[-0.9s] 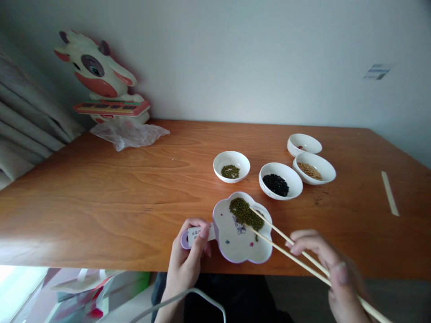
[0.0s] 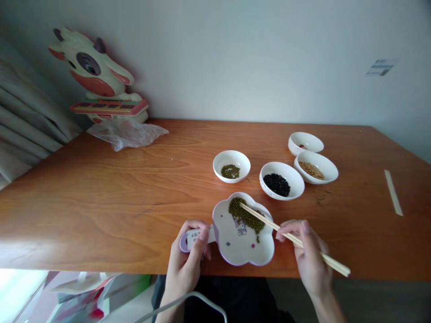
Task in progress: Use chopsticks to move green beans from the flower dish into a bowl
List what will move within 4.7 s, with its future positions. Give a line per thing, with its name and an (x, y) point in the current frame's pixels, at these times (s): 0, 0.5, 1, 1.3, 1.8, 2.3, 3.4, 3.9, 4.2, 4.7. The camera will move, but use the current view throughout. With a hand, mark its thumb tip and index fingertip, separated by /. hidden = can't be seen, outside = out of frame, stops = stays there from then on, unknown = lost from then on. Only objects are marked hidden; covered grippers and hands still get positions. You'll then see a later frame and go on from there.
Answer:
pair of wooden chopsticks: (291, 237) (288, 245) (289, 238) (286, 229) (297, 237) (322, 263) (290, 240) (293, 228) (298, 234) (288, 244)
right hand: (308, 227)/(283, 237) (326, 246)/(280, 242) (306, 231)/(281, 236) (304, 218)/(281, 228) (327, 226)/(298, 238) (367, 267)/(324, 269) (306, 231)/(282, 238) (314, 218)/(294, 229) (335, 227)/(300, 237) (307, 239)/(281, 242)

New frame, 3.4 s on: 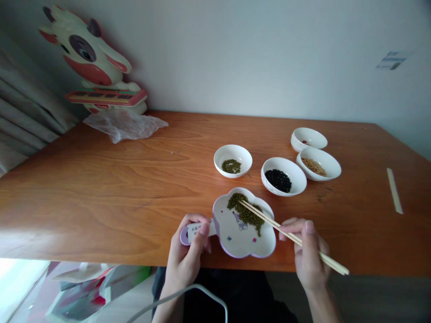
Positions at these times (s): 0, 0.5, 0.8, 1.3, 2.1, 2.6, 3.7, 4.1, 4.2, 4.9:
pair of wooden chopsticks: (291, 236) (294, 224) (299, 230) (289, 239) (294, 228) (286, 241) (294, 227) (302, 256) (303, 261) (295, 249)
right hand: (308, 228)/(283, 234) (317, 215)/(295, 225) (337, 224)/(301, 233) (309, 235)/(282, 238) (321, 220)/(295, 229) (318, 241)/(280, 239) (320, 219)/(295, 229) (402, 297)/(313, 264) (398, 307)/(308, 266) (326, 247)/(289, 248)

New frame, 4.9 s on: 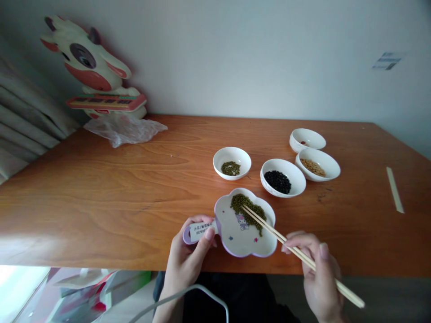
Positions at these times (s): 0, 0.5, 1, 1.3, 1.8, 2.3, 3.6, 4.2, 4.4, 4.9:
pair of wooden chopsticks: (295, 250) (305, 252) (303, 252) (304, 252) (301, 250) (305, 255) (301, 254) (307, 256) (319, 268) (324, 264)
left hand: (212, 228)/(210, 224) (221, 241)/(213, 227) (219, 240)/(214, 227) (217, 231)/(215, 222) (220, 233)/(218, 224) (237, 260)/(216, 227) (182, 236)/(206, 232) (175, 239)/(203, 233) stops
right hand: (326, 248)/(289, 249) (344, 249)/(300, 252) (340, 247)/(299, 252) (335, 246)/(297, 251) (332, 242)/(296, 248) (334, 238)/(301, 252) (328, 242)/(293, 250) (345, 248)/(300, 253) (380, 269)/(313, 271) (359, 257)/(308, 264)

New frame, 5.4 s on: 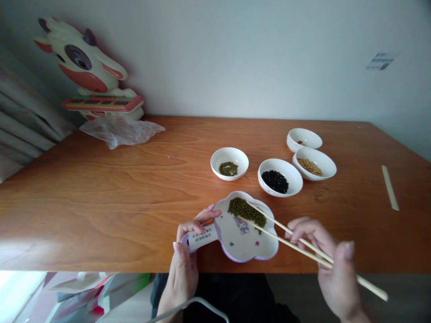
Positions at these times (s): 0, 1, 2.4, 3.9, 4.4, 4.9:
pair of wooden chopsticks: (307, 249) (292, 227) (289, 230) (287, 232) (290, 228) (284, 220)
right hand: (356, 247)/(297, 246) (308, 216)/(286, 227) (306, 219)/(283, 228) (310, 222)/(282, 232) (312, 216)/(286, 227) (303, 205)/(284, 220)

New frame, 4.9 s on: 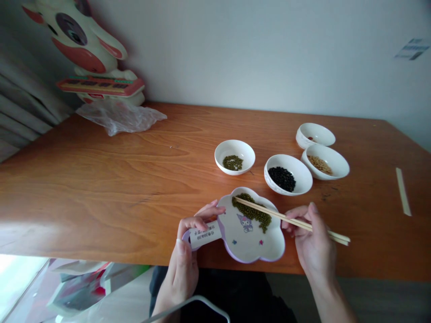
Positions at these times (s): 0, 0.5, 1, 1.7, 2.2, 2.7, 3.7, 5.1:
pair of wooden chopsticks: (291, 220) (298, 221) (309, 172) (299, 237) (286, 228) (277, 216) (335, 198) (299, 190)
flower-shaped dish with purple rim and handle: (251, 225) (251, 225) (251, 226) (250, 227) (248, 220) (242, 210) (241, 211) (236, 212)
left hand: (177, 238)/(202, 233) (178, 238)/(202, 233) (180, 236)/(207, 233) (188, 224)/(207, 220) (196, 207)/(211, 206) (205, 188)/(213, 190) (222, 196)/(206, 195) (212, 193)/(207, 194)
right hand: (313, 206)/(291, 220) (322, 209)/(305, 222) (342, 150)/(301, 171) (336, 232)/(312, 241) (323, 224)/(294, 229) (312, 204)/(284, 217) (366, 172)/(311, 202) (331, 165)/(299, 186)

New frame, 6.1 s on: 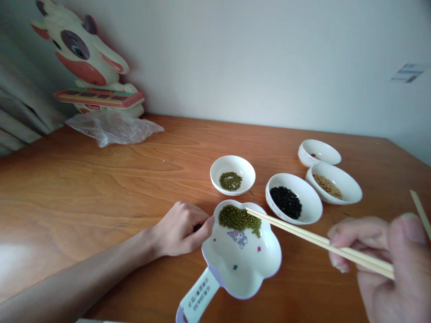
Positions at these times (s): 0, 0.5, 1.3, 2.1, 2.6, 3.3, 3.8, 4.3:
pair of wooden chopsticks: (330, 245) (334, 239) (300, 231) (298, 231) (300, 232) (308, 235) (308, 236) (307, 238)
flower-shaped dish with purple rim and handle: (242, 248) (247, 241) (241, 240) stops
right hand: (384, 238)/(342, 248) (398, 224)/(315, 239) (354, 213)/(283, 235) (345, 213)/(282, 238) (368, 213)/(290, 240) (366, 219)/(292, 241) (351, 217)/(288, 240) (343, 215)/(286, 243)

